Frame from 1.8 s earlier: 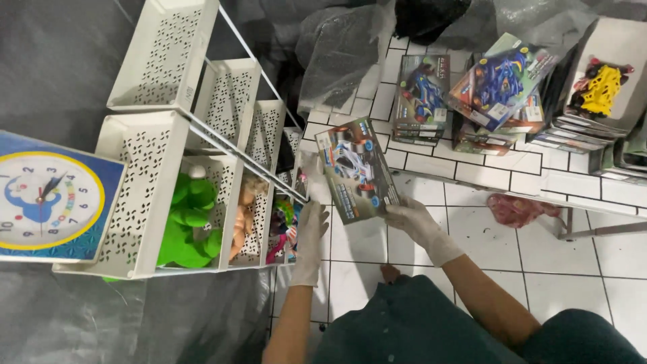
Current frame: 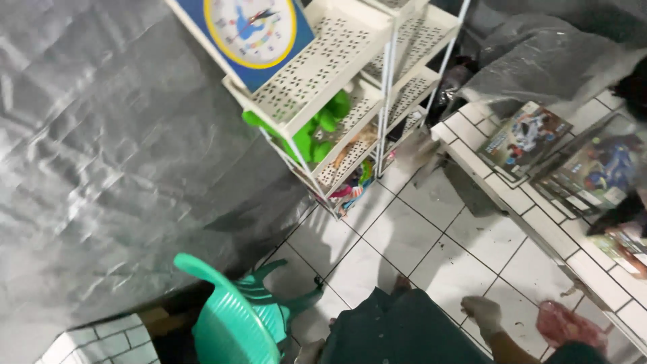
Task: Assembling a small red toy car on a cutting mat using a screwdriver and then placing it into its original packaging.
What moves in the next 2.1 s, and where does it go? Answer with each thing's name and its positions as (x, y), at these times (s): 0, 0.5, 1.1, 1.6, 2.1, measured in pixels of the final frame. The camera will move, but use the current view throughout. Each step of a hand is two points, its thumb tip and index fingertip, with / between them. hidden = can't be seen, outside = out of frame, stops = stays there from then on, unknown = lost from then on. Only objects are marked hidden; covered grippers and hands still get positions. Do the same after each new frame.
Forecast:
right hand: (462, 299)/(465, 297) (376, 284)/(385, 281) (216, 291)/(220, 276) (195, 293)/(196, 274) (199, 291)/(192, 269)

